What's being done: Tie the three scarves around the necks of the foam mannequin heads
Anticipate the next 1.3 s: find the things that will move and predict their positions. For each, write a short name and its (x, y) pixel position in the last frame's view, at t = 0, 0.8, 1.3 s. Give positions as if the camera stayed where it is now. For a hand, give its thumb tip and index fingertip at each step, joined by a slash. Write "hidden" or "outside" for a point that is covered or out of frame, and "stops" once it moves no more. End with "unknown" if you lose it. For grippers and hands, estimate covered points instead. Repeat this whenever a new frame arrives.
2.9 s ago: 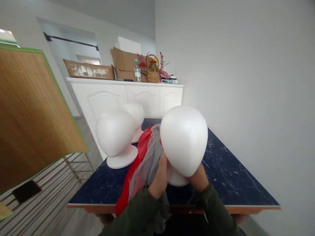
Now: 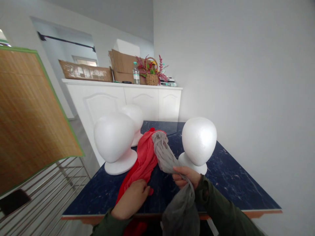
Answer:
gray scarf: (179, 178) (202, 138) (190, 114)
left hand: (149, 186)/(150, 189) (158, 184)/(169, 169) (167, 124)/(166, 127)
right hand: (172, 166)/(179, 176) (230, 110)/(221, 101) (219, 105)/(219, 109)

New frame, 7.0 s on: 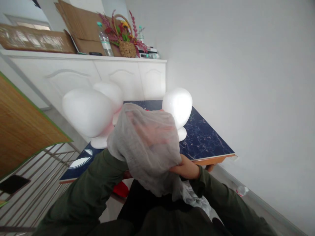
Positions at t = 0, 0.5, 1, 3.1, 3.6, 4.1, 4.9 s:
gray scarf: (149, 147) (159, 149) (153, 153) (157, 122) (183, 136) (190, 136) (191, 137)
right hand: (168, 173)/(161, 163) (189, 143)/(184, 143) (162, 186)/(155, 153) (186, 122)/(187, 125) (183, 134)/(176, 134) (174, 140)/(172, 139) (178, 138)/(176, 139)

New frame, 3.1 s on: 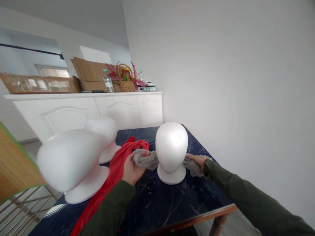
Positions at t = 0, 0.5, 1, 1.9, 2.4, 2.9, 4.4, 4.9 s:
white foam mannequin head: (172, 151) (172, 151) (172, 151) (172, 151) (172, 151) (172, 151) (168, 149) (187, 124)
gray scarf: (152, 160) (182, 178) (191, 178) (192, 179) (178, 176) (171, 177) (159, 193) (180, 160)
left hand: (139, 154)/(143, 152) (170, 179)/(169, 172) unknown
right hand: (186, 157)/(187, 160) (183, 175)/(175, 175) (172, 185)/(170, 183) (178, 180)/(175, 181) (188, 169)/(188, 172) (186, 170)/(186, 172) (172, 176)/(173, 156) (189, 140)/(190, 131)

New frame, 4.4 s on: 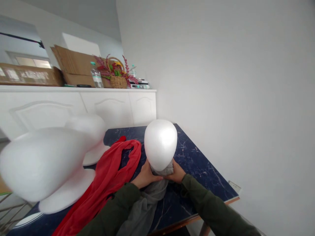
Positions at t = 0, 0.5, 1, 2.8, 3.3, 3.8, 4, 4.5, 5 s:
white foam mannequin head: (160, 149) (181, 123) (179, 120) (177, 124) stops
gray scarf: (150, 197) (172, 162) (174, 155) (196, 155) stops
white foam mannequin head: (47, 168) (47, 168) (47, 168) (47, 168) (43, 159) (161, 144) (160, 146) stops
coral red scarf: (106, 177) (106, 177) (106, 177) (106, 177) (106, 177) (106, 177) (106, 177) (114, 172) (92, 185)
right hand: (165, 177)/(166, 156) (183, 139)/(184, 131) (180, 135)/(182, 127) (117, 184)/(119, 164) (24, 205)/(54, 157) (153, 164)/(159, 148) (153, 163)/(161, 147) (157, 169)/(167, 154) (159, 174)/(171, 159)

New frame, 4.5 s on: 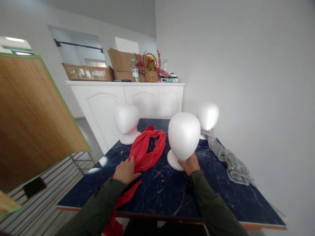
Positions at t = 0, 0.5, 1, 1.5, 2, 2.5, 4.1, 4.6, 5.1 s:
coral red scarf: (142, 154) (127, 159) (163, 182) (167, 183) (179, 187) (172, 182) (153, 200) (162, 199) (174, 193)
left hand: (143, 169)/(138, 160) (125, 151)/(128, 150) outside/(169, 217) outside outside (121, 227)/(127, 229) outside unknown
right hand: (180, 161)/(190, 149) (182, 166)/(195, 155) (162, 165)/(144, 180) (170, 158)/(156, 161) (174, 155)/(160, 162) (178, 155)/(165, 163) (152, 195)/(143, 193) (157, 214)/(129, 232) outside

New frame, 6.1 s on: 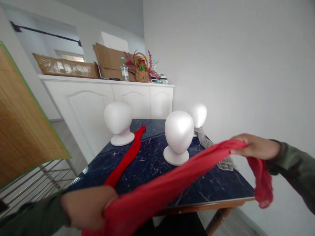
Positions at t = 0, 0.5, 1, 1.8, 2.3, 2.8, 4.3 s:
coral red scarf: (185, 176) (162, 118) (177, 161) (174, 159) (173, 161) (171, 155) (171, 163)

